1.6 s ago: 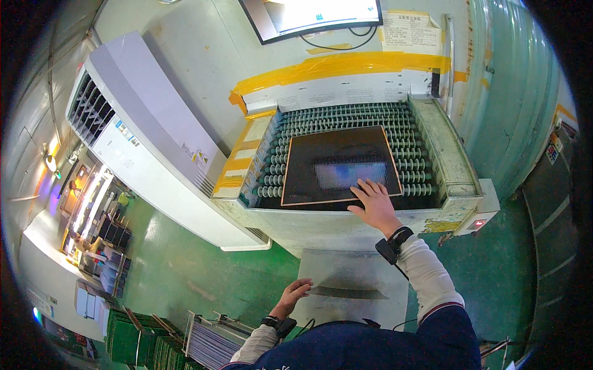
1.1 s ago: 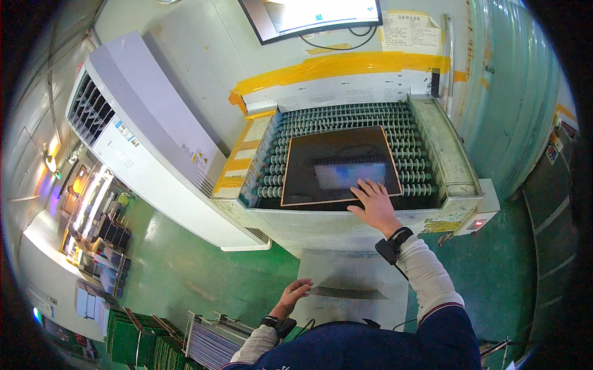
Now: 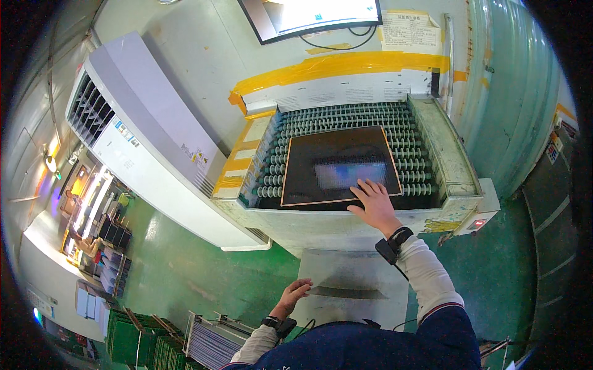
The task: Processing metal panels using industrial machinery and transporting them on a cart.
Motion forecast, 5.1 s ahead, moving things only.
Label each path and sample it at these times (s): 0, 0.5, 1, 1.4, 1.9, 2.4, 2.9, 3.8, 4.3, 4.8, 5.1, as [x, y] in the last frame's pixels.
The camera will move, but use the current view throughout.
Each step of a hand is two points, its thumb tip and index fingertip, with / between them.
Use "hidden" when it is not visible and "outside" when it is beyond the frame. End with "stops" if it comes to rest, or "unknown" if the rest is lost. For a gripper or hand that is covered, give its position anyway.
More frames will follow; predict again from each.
black copper-edged panel: [339, 165] [340, 161] [339, 156] [343, 139] stops
black copper-edged panel: [347, 292] [347, 293] [347, 290] [342, 288] [338, 281] [340, 276] [347, 223] [369, 196] [384, 183] [408, 184] [408, 184]
left hand: [307, 286]/[309, 280] [306, 286]/[310, 281] [307, 284]/[311, 281] [305, 285]/[309, 288] [305, 273]/[309, 279] [299, 274]/[298, 270] [322, 304]/[326, 305] [306, 242]/[314, 245] [306, 228]/[312, 230] [311, 240]/[318, 241] [302, 282]/[305, 283]
right hand: [351, 208]/[356, 188] [351, 203]/[356, 184] [350, 198]/[355, 179] [347, 218]/[347, 204] [369, 289]/[373, 286] [374, 280]/[375, 278] [413, 247]/[407, 246] [470, 237]/[463, 244] [476, 234]/[472, 236] [472, 234]/[468, 236] [470, 233]/[466, 236]

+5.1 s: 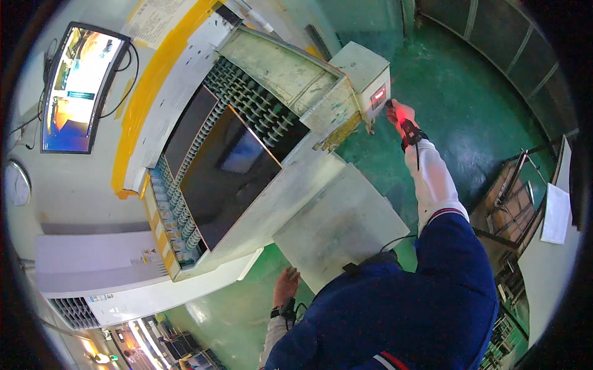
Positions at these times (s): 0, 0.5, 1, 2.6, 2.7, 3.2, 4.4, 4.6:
left hand: [286, 270]/[290, 267] [304, 286]/[305, 283] [306, 278]/[308, 278] stops

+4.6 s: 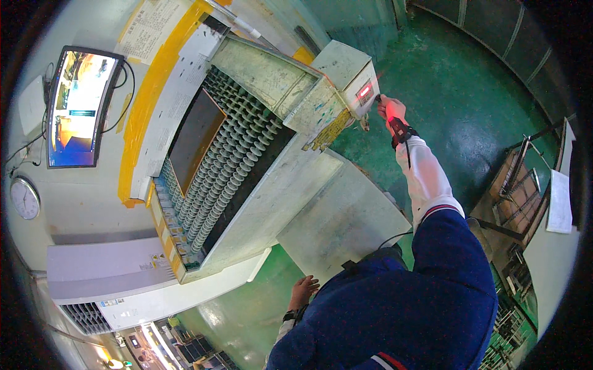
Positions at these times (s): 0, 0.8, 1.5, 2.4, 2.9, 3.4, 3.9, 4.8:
left hand: [310, 277]/[312, 277] [310, 278]/[315, 277] [311, 278]/[316, 277] [324, 282]/[329, 282] [335, 322]/[340, 319] [343, 360]/[349, 353] [349, 355]/[356, 345] [352, 343]/[358, 339]
right hand: [381, 94]/[383, 98] [383, 94]/[384, 99] [384, 94]/[383, 99] [396, 104]/[393, 104] [361, 208]/[364, 209] [309, 287]/[312, 283] [284, 339]/[281, 333] [290, 349]/[283, 344]

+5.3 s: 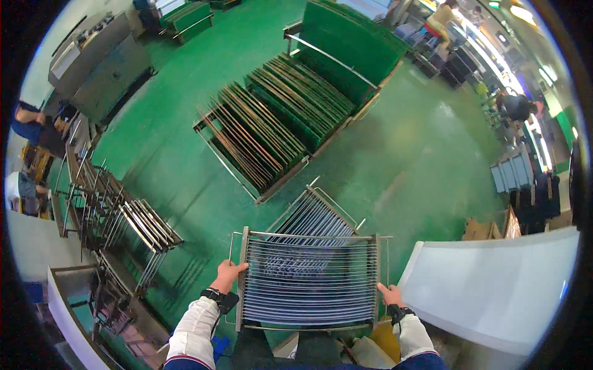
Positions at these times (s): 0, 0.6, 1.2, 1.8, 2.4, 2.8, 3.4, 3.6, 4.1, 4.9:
metal rack of bluish panels: [309, 280] [305, 338] outside outside outside outside outside outside outside outside
left hand: [247, 266]/[237, 269] [265, 278]/[249, 270] [331, 363]/[328, 354] outside outside [309, 353]/[300, 347] [278, 343]/[271, 335] [280, 346]/[274, 340] [268, 327]/[262, 321] [279, 331]/[270, 326]
right hand: [380, 285]/[386, 292] outside outside outside outside outside outside outside outside outside

